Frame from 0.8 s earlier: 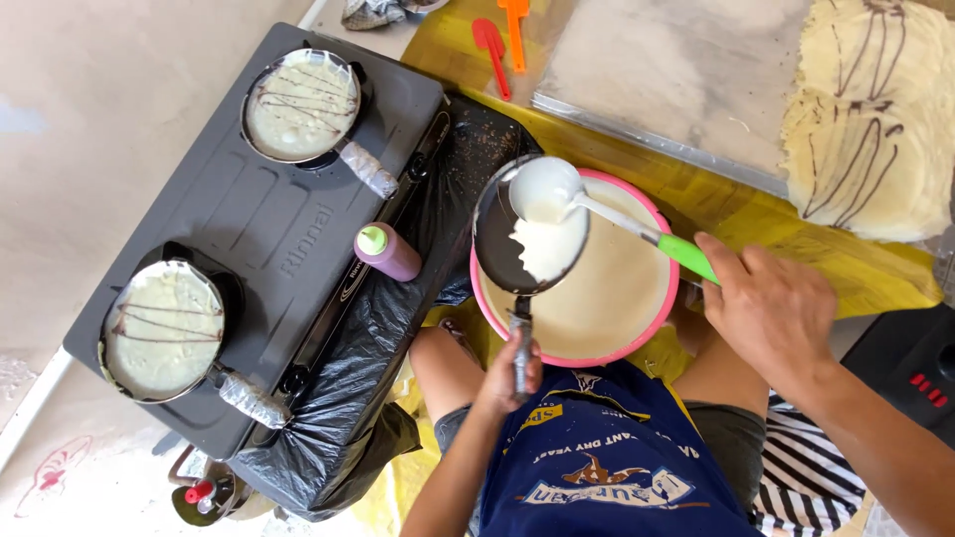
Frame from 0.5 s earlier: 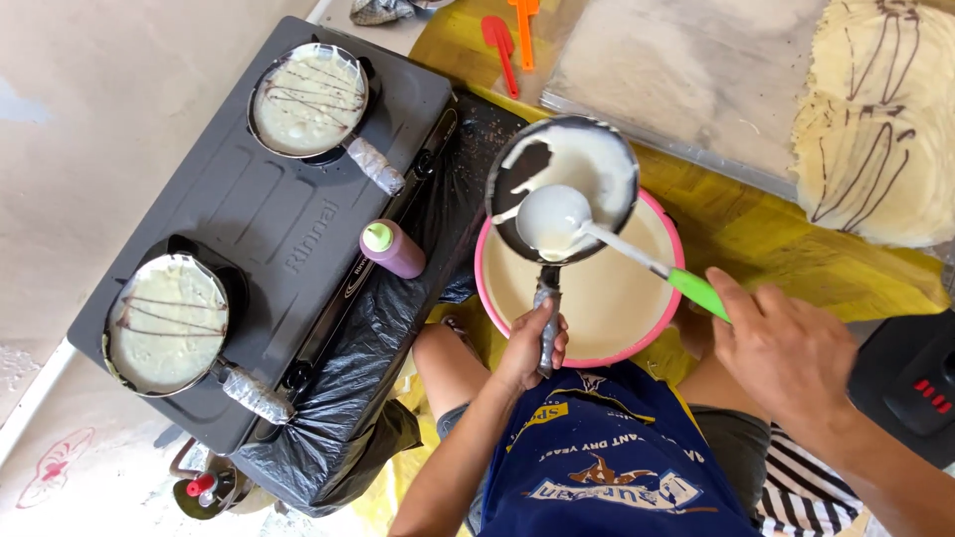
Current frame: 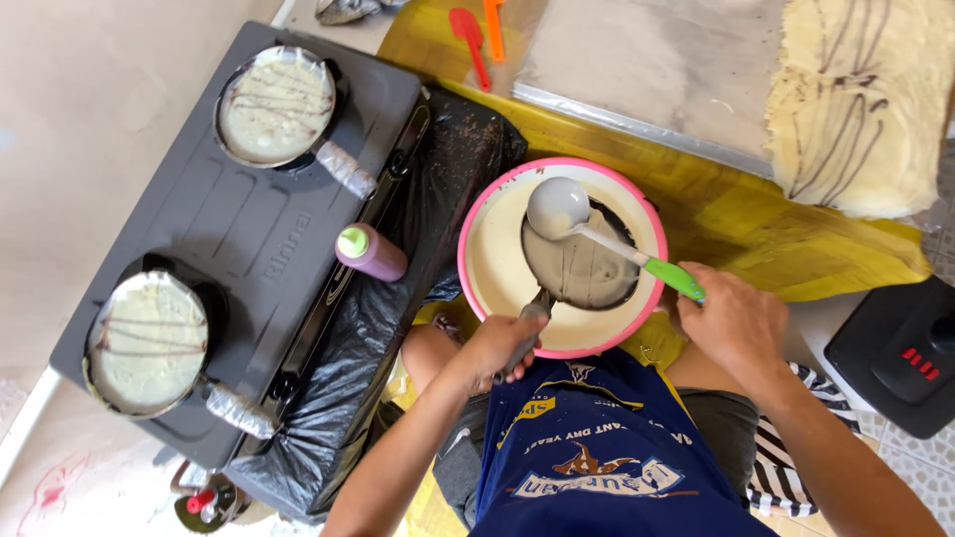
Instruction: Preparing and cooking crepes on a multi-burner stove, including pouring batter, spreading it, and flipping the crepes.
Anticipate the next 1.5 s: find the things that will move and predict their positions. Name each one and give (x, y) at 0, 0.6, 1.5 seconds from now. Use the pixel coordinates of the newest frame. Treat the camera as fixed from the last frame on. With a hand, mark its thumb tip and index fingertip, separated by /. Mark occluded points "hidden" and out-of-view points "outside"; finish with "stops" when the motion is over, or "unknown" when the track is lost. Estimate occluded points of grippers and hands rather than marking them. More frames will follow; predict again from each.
metal ladle with green handle: (604, 240) (642, 218) (636, 319)
left hand: (543, 317)/(537, 348) (543, 355)/(544, 376) (493, 348)/(463, 363)
right hand: (686, 292)/(686, 261) (740, 305)/(740, 270) (687, 346)/(692, 348)

